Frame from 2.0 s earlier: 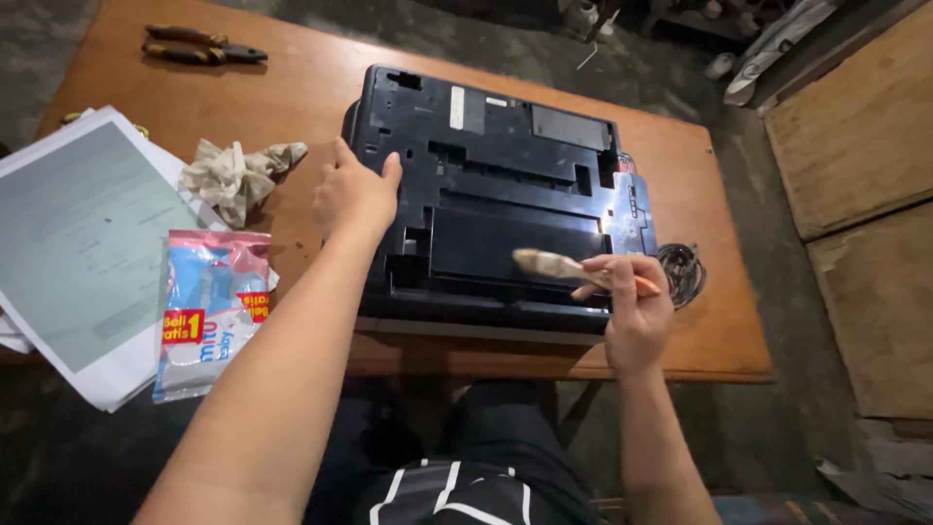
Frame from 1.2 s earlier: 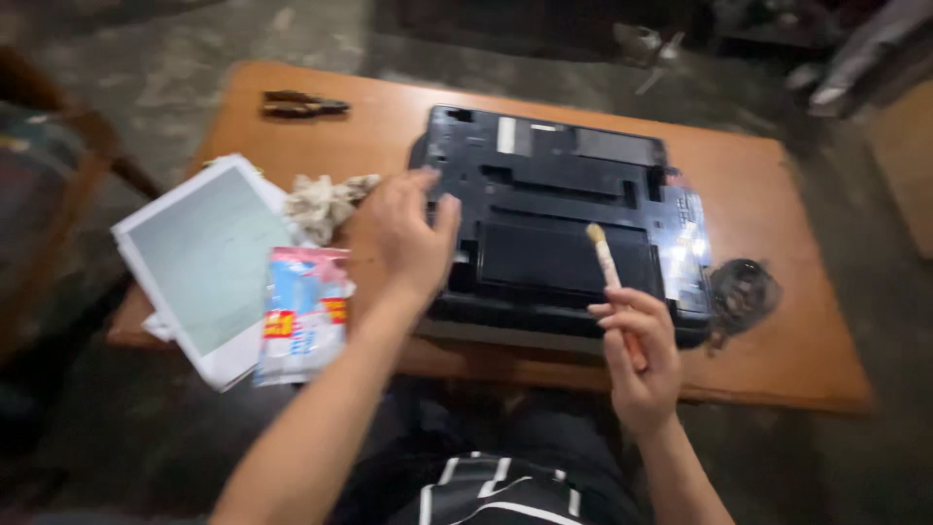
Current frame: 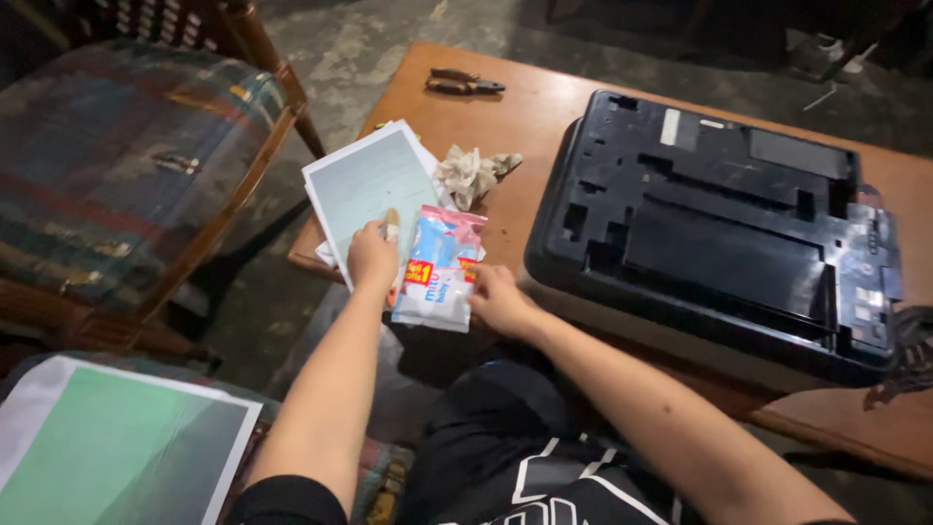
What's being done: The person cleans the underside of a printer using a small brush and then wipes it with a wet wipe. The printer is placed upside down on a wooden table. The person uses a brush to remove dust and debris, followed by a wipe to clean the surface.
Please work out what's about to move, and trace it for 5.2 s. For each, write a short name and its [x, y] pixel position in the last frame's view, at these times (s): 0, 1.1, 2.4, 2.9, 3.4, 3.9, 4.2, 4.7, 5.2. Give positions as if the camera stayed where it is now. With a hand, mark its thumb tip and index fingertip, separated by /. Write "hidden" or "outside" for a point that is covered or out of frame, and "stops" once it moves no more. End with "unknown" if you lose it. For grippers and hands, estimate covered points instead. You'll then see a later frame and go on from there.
pink and blue wet wipes pack: [440, 270] [488, 276] [624, 290] [621, 293] [629, 294] [613, 311] [624, 296] [617, 304] [604, 307]
left hand: [391, 236]/[381, 223] [467, 262]/[470, 240] [593, 315]/[597, 299] [593, 314]/[594, 300] [608, 318]/[609, 304] [594, 317]/[597, 305] [607, 324]/[604, 314] [588, 307]/[594, 296] [579, 310]/[583, 300]
right hand: [468, 296]/[470, 267] [493, 314]/[519, 238] [622, 315]/[631, 308] [630, 313]/[636, 304] [643, 308]/[650, 301] [661, 305]/[664, 300] [631, 312]/[644, 298] [649, 312]/[654, 308] [643, 311]/[650, 304]

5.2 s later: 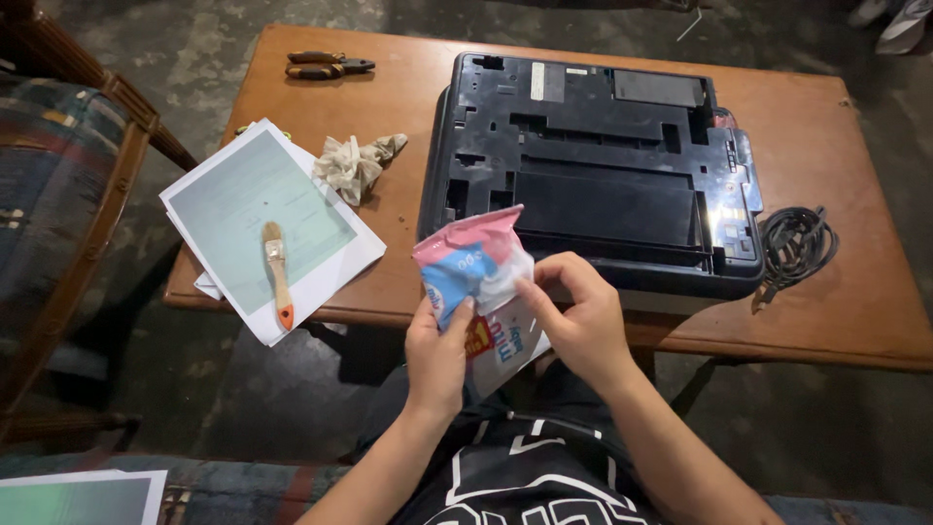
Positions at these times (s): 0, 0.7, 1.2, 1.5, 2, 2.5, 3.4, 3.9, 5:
pink and blue wet wipes pack: [483, 295] [487, 303] [475, 315] [425, 304] [312, 242] [321, 236] [310, 238] stops
white wet wipe: [506, 280] [510, 289] [571, 267] [672, 217] [724, 207] [711, 205] [581, 224] [567, 219] [600, 255]
left hand: [467, 300]/[472, 287] [499, 318]/[481, 291] [474, 310]/[470, 296] [422, 293]/[412, 276] [298, 231]/[281, 226] [337, 190]/[297, 166] [497, 179]/[462, 147] [496, 179]/[466, 150] [490, 176]/[467, 149]
right hand: [522, 288]/[530, 279] [535, 270]/[529, 272] [658, 235]/[649, 233] [790, 211]/[771, 204] [840, 197]/[818, 178] [813, 188]/[788, 195] [609, 201]/[606, 203] [543, 239]/[551, 221] [580, 292]/[577, 264]

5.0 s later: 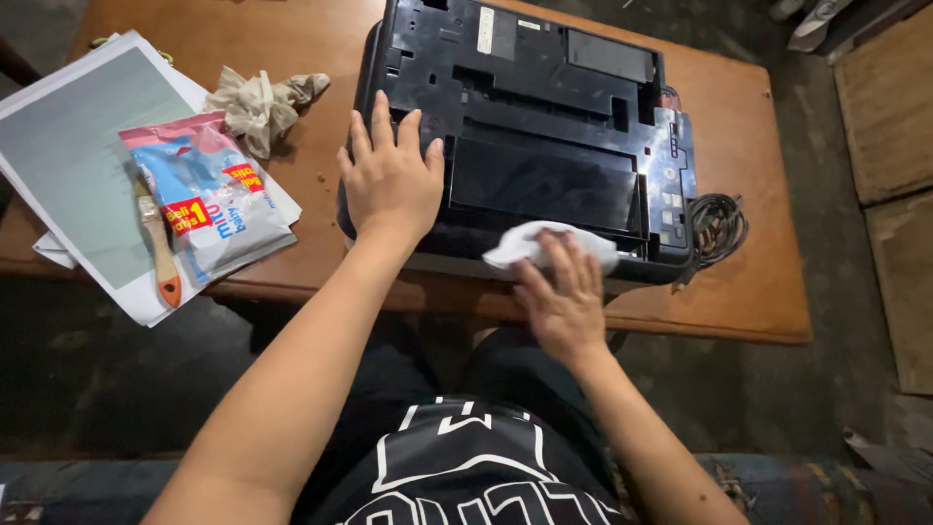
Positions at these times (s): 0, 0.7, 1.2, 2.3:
white wet wipe: [548, 246] [568, 256] [588, 253] [653, 253]
right hand: [524, 283]/[524, 254] [544, 278]/[546, 261] [559, 275]/[579, 243] [610, 275]/[659, 259]

